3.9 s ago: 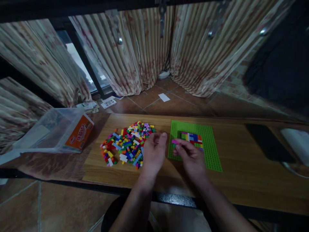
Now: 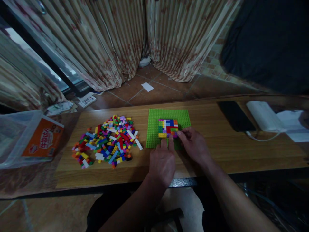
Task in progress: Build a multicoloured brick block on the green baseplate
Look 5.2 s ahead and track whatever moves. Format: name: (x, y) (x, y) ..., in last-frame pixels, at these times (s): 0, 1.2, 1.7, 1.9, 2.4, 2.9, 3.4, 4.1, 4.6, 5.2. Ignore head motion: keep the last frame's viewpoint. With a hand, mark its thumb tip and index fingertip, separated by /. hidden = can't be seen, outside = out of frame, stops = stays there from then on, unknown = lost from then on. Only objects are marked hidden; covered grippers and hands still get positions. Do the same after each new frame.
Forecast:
left hand: (170, 151)/(171, 137) (181, 163)/(187, 157) (176, 158)/(182, 155) (204, 180)/(212, 180) (194, 171)/(200, 168) (165, 140)/(157, 130) (169, 144)/(159, 132) (167, 143)/(155, 130) (168, 147)/(157, 132) (166, 148)/(156, 133)

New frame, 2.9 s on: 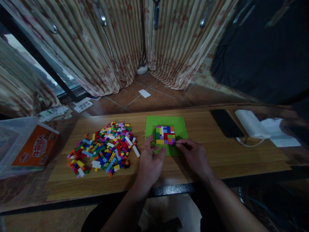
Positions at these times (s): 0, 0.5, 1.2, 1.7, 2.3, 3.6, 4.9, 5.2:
long white brick: (136, 151) (136, 151) (136, 151) (136, 151) (136, 151) (136, 151) (135, 152) (155, 134)
left hand: (163, 147)/(155, 136) (166, 150)/(157, 139) (165, 149)/(153, 137) (166, 153)/(155, 138) (164, 155)/(154, 139) (160, 157)/(154, 136) (172, 176)/(185, 165) (149, 151)/(156, 143)
right hand: (177, 144)/(176, 144) (174, 143)/(175, 143) (178, 140)/(179, 143) (174, 136)/(175, 136) (170, 138)/(174, 134) (152, 128)/(156, 119) (134, 155)/(135, 154) unknown

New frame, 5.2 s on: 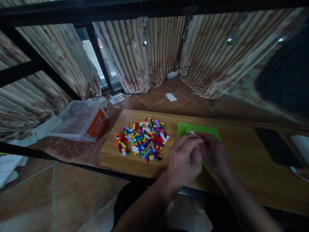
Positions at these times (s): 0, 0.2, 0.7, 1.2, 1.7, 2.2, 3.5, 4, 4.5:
long white brick: (190, 136) (205, 128) (193, 134) (194, 134) stops
left hand: (197, 148)/(205, 142) (182, 137)/(183, 131) (190, 140)/(188, 128) (193, 145)/(189, 129) (193, 145)/(188, 130) (193, 146)/(189, 128) (194, 146)/(188, 129) (193, 146)/(184, 132) (184, 139)/(185, 137)

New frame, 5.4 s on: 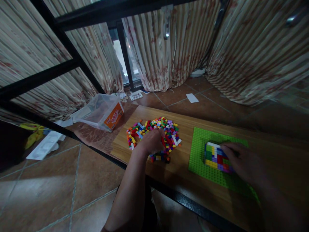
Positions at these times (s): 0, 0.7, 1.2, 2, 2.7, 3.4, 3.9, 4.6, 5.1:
long red brick: hidden (190, 142) (190, 148) (189, 138) (213, 147) (229, 149) stops
left hand: (161, 148)/(164, 139) (189, 146)/(190, 144) (188, 144)/(188, 150) (185, 139)/(188, 139) (207, 148)/(212, 149) (215, 154)/(219, 142) (219, 157)/(224, 145) stops
right hand: (223, 147)/(220, 149) (197, 145)/(192, 143) (189, 148)/(186, 154) (194, 147)/(192, 137) (221, 152)/(213, 149) (236, 150)/(227, 150) (242, 148)/(233, 146) (233, 147)/(230, 149) (233, 147)/(231, 150)

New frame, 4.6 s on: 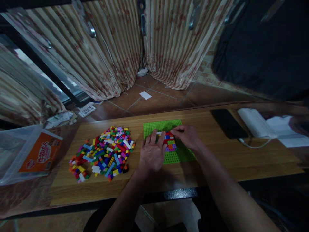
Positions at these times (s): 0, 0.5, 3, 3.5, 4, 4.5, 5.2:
small white brick: (132, 143) (132, 143) (132, 143) (133, 149) (133, 151) hidden hidden
small magenta brick: hidden hidden hidden hidden hidden (122, 161) (128, 158)
left hand: (165, 144)/(164, 133) (165, 145)/(164, 133) (165, 161)/(163, 172) (167, 158)/(161, 172) (173, 159)/(166, 171) (171, 160)/(165, 171) (170, 160)/(164, 172)
right hand: (171, 131)/(171, 133) (171, 131)/(171, 133) (131, 152)/(130, 144) (132, 151)/(131, 149) (133, 151)/(133, 151) (123, 163)/(119, 159) (130, 155)/(127, 155)

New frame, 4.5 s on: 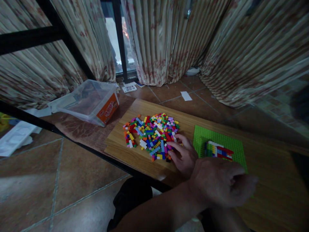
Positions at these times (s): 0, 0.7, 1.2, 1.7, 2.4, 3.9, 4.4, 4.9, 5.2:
small magenta brick: (169, 148) (175, 148) (174, 147) (181, 143) (193, 137) hidden hidden hidden hidden
blue brick: hidden hidden hidden hidden hidden hidden (148, 133) (176, 135) (203, 137)
left hand: (257, 182)/(235, 187) (255, 182)/(233, 187) (254, 181)/(232, 187) (207, 138)/(208, 136) (190, 138)/(194, 138) (197, 145)/(198, 149) (206, 140)/(202, 152) (181, 125)/(184, 125) (204, 138)/(201, 135)
right hand: (171, 150)/(167, 144) (179, 147)/(174, 145) (174, 149)/(171, 144) (198, 136)/(189, 137) (194, 140)/(189, 132) (191, 149)/(188, 149) (152, 134)/(149, 131) (175, 135)/(173, 130) (202, 144)/(205, 140)

